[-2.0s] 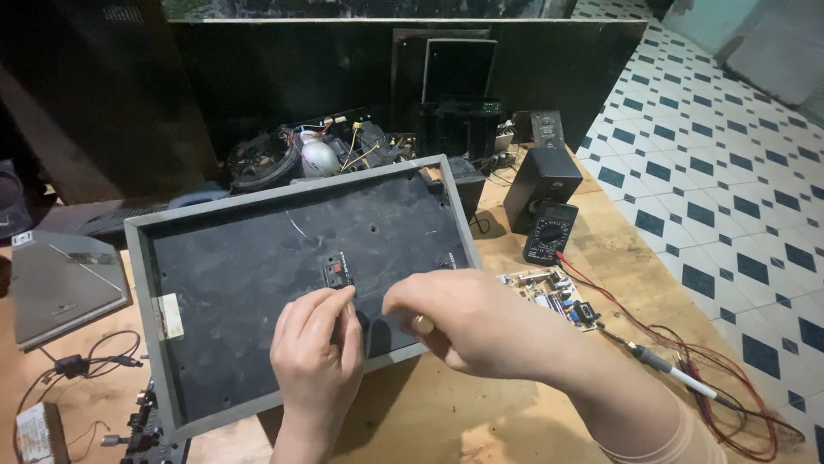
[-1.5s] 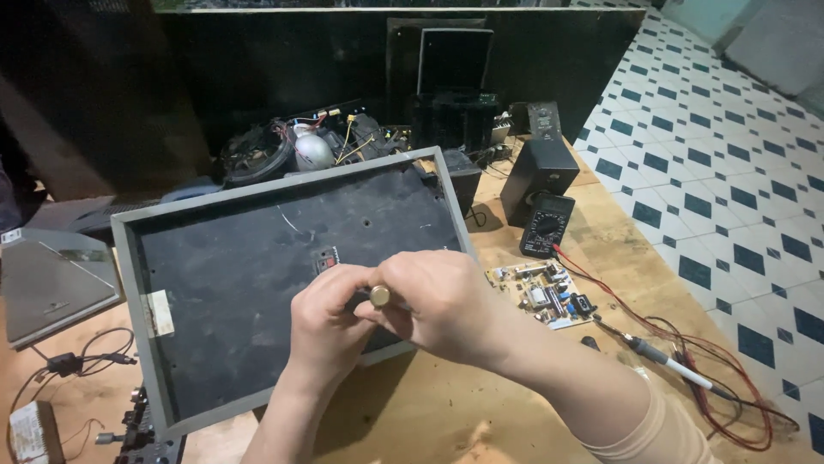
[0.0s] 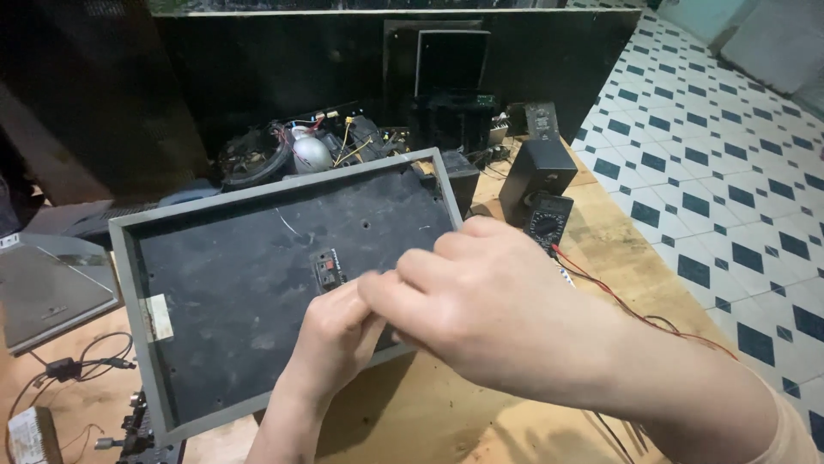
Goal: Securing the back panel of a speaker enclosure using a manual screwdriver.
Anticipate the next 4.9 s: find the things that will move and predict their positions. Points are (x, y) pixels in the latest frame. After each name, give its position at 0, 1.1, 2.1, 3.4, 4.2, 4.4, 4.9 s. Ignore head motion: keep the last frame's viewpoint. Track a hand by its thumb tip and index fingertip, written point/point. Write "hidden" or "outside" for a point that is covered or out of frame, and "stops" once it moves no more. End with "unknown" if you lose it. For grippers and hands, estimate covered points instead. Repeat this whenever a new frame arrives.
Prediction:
clear-handled screwdriver with brass cap: hidden hidden (415, 305) (395, 331) (398, 343) (397, 345) (522, 388)
left hand: (392, 299)/(388, 304) (394, 303)/(399, 273) (333, 276)/(340, 270) (391, 299)/(406, 292) (395, 297)/(412, 289) (389, 297)/(413, 288) (385, 305)/(412, 283)
right hand: (409, 276)/(405, 298) (425, 288)/(436, 320) (423, 307)/(463, 315) (408, 346)/(440, 351) (416, 365)/(428, 357) (410, 370)/(426, 366) (545, 416)/(533, 388)

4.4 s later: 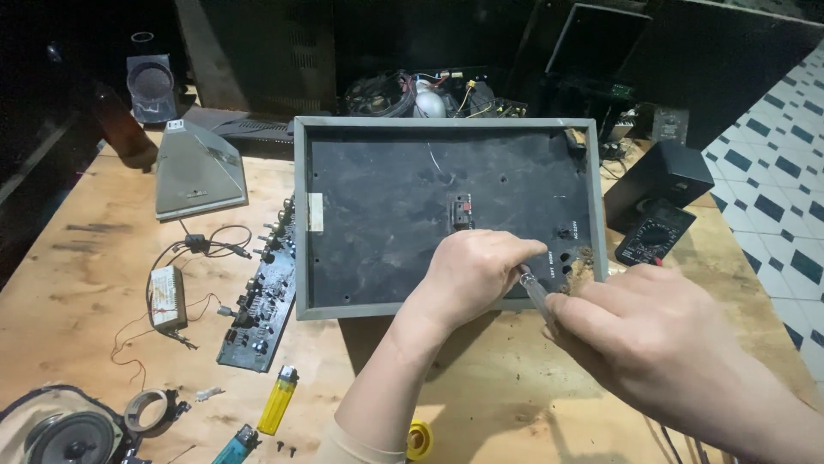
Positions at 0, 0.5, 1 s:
clear-handled screwdriver with brass cap: (538, 293) (653, 369) outside
left hand: (513, 254)/(541, 251) (511, 259)/(547, 245) (483, 226)/(516, 212)
right hand: (550, 317)/(563, 320) (677, 399)/(664, 372) outside

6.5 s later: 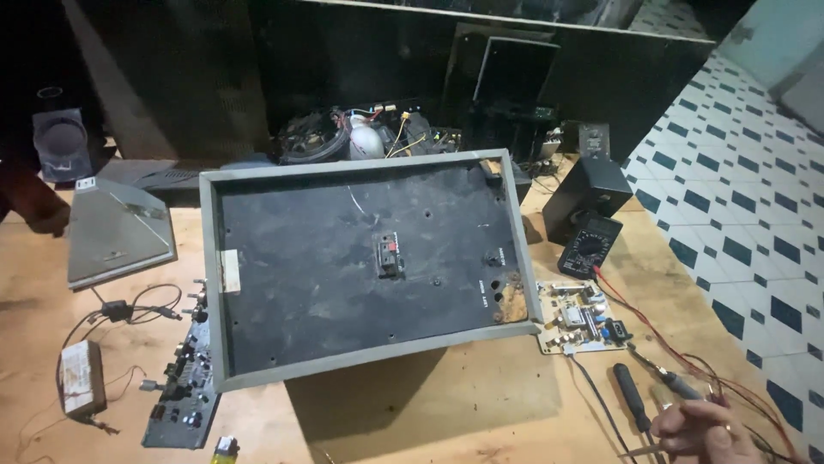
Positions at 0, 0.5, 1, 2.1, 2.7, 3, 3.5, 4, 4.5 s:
clear-handled screwdriver with brass cap: (662, 447) (654, 436) (659, 439) (596, 367) (589, 371) (591, 373) (611, 368) (481, 214) (456, 215)
right hand: (714, 426)/(683, 409) (698, 416)/(672, 399) (686, 398)/(687, 409) (644, 390)/(615, 364) (639, 397)/(606, 368) (637, 400)/(604, 370) (641, 385)/(607, 355) (465, 213)/(462, 201) (441, 215)/(440, 200)

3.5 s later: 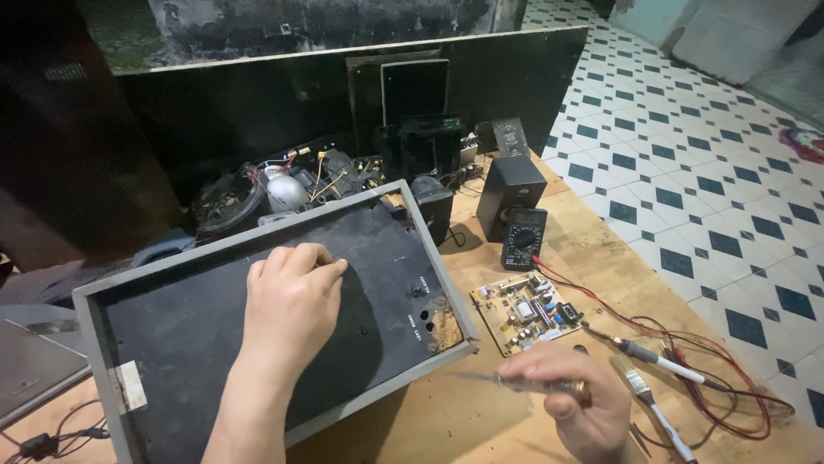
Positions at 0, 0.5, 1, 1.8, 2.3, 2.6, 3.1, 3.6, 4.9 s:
clear-handled screwdriver with brass cap: (528, 384) (367, 263) (344, 270) (339, 276) (325, 266) (348, 253) (337, 260) hidden hidden
left hand: (333, 274)/(344, 266) (319, 275)/(322, 236) (341, 273)/(335, 246) (337, 271)/(339, 265) (338, 264)/(336, 255) (346, 264)/(351, 251) (340, 266)/(341, 267) (340, 271)/(345, 257) (337, 274)/(333, 250)
right hand: (554, 397)/(525, 370) (350, 268)/(346, 255) (328, 274)/(324, 259) (330, 281)/(316, 258) (347, 254)/(313, 250) (345, 254)/(352, 244) (353, 256)/(373, 264) (359, 251)/(375, 262) (355, 261)/(360, 272)

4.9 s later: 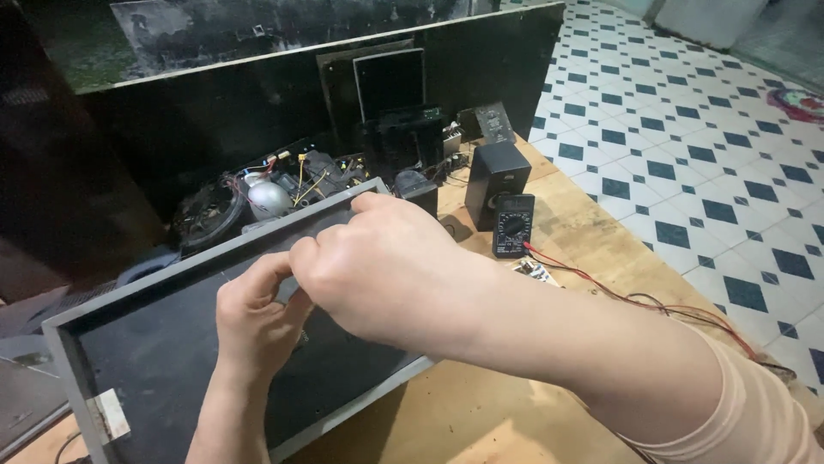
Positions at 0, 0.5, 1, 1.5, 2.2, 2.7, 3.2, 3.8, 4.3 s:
left hand: (317, 280)/(310, 257) (314, 274)/(302, 237) (323, 269)/(316, 271) (320, 279)/(324, 273) (328, 281)/(332, 270) (325, 278)/(317, 276) (308, 287)/(313, 291) (320, 279)/(316, 266) (323, 279)/(315, 269)
right hand: (328, 268)/(334, 278) (329, 264)/(335, 283) (319, 258)/(307, 267) (324, 273)/(352, 286) (350, 262)/(341, 278) (328, 292)/(344, 319) (270, 312)/(318, 329) (294, 290)/(316, 305) (314, 281)/(337, 301)

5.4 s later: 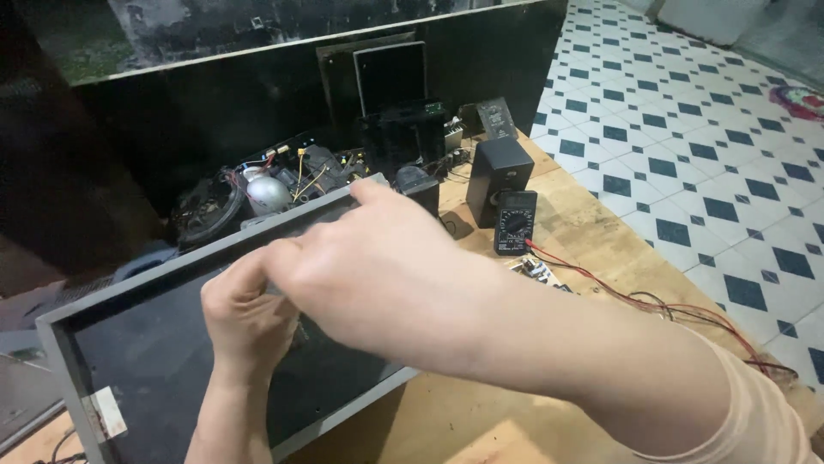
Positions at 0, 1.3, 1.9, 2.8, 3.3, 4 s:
clear-handled screwdriver with brass cap: hidden (318, 275) (303, 280) (280, 288) (288, 285) (292, 289)
left hand: (309, 265)/(301, 258) (325, 269)/(325, 250) (328, 280)/(320, 254) (315, 271)/(316, 263) (315, 267)/(313, 249) (307, 271)/(321, 265)
right hand: (321, 269)/(319, 274) (330, 265)/(333, 264) (307, 287)/(322, 266) (304, 288)/(295, 270) (300, 255)/(330, 261) (346, 265)/(346, 287)

